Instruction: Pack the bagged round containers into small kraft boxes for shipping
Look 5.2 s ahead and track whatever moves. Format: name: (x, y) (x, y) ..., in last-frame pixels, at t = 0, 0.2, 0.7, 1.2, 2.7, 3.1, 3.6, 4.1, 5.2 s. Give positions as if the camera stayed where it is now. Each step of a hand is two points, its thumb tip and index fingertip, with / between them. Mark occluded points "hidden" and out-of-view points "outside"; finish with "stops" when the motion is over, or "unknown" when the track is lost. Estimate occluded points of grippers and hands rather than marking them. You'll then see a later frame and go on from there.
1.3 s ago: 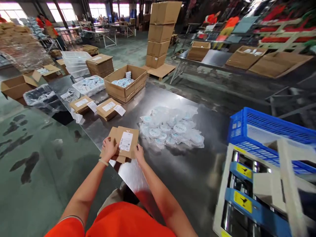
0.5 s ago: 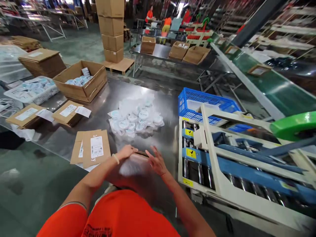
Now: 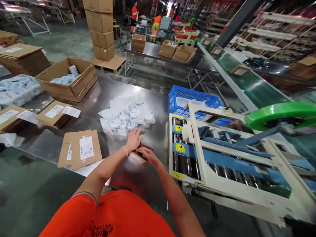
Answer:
small kraft box with white label: (139, 155) (139, 152) (140, 150) (128, 147) (134, 153) (136, 154) (134, 152) (136, 154) hidden
left hand: (141, 138)/(140, 134) (137, 153)/(135, 146) (140, 149)/(136, 145) (126, 154)/(120, 141) (138, 159)/(135, 154) (139, 162)/(138, 153) (133, 155)/(132, 146) (134, 158)/(133, 145) (138, 99)/(132, 95)
right hand: (141, 148)/(137, 151) (141, 149)/(138, 151) (137, 151)/(140, 141) (133, 148)/(131, 147) (135, 150)/(135, 149) (138, 154)/(139, 155) (140, 158)/(139, 160) (138, 159)/(137, 148) (157, 124)/(161, 123)

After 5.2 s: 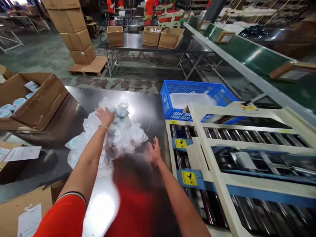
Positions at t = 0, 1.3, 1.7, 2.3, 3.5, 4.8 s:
small kraft box with white label: (29, 216) (31, 222) (63, 234) outside outside (92, 230)
bunch of bagged round containers: (105, 135) (81, 189) stops
left hand: (115, 113)/(108, 110) (12, 236)/(15, 227) unknown
right hand: (149, 143)/(154, 137) (69, 215)/(75, 209) unknown

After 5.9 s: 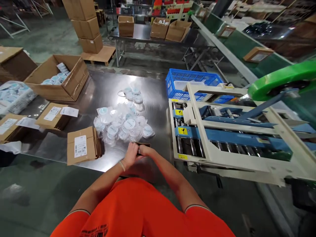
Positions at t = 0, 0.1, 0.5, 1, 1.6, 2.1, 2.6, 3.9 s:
left hand: (143, 155)/(139, 149) (143, 155)/(140, 152) (144, 157)/(144, 156) (136, 153)/(136, 146) (140, 158)/(136, 144) (138, 156)/(134, 145) (139, 156)/(136, 145) (90, 147)/(89, 144)

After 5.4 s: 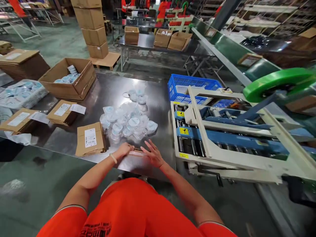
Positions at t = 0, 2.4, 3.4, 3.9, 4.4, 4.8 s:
small kraft box with white label: (136, 155) (147, 159) (147, 153) (140, 155) (141, 153) (146, 155)
bagged round container: (151, 126) (151, 126) (151, 126) (151, 126) (152, 126) (150, 147)
left hand: (134, 147)/(132, 153) (143, 165)/(143, 155) (148, 155)/(144, 149) (138, 156)/(131, 147) (143, 160)/(141, 145) (148, 155)/(143, 144)
right hand: (144, 155)/(141, 148) (145, 158)/(143, 160) (146, 167)/(147, 149) (142, 153)/(142, 148) (149, 126)/(152, 123) (153, 152)/(147, 151)

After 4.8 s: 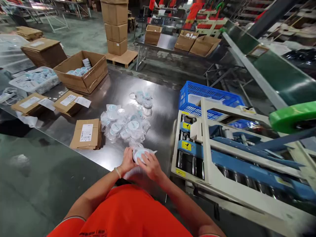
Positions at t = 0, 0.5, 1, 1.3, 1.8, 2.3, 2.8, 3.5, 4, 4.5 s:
small kraft box with white label: (137, 162) (137, 155) (138, 155) (135, 156) (135, 157) (136, 159) (166, 139) (188, 134) hidden hidden
left hand: (139, 162)/(137, 150) (140, 162)/(137, 158) (138, 161)/(138, 159) (130, 161)/(131, 150) (133, 159)/(134, 150) (134, 162)/(133, 149) (163, 142)/(163, 132) (188, 141)/(189, 129) (112, 136)/(111, 130) (80, 141)/(77, 139)
right hand: (144, 161)/(138, 158) (136, 154)/(135, 155) unknown

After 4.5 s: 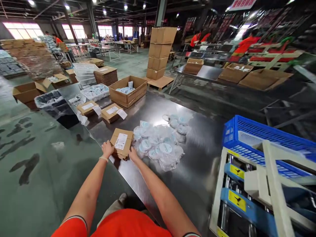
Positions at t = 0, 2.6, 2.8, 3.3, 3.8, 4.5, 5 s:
small kraft box with white label: (121, 141) (164, 181) (167, 184) (159, 184) (151, 177) (156, 186) (160, 180)
bagged round container: hidden hidden hidden hidden (173, 158) (163, 179) hidden
left hand: (113, 146)/(111, 144) (159, 187)/(157, 188) (163, 182)/(161, 180) unknown

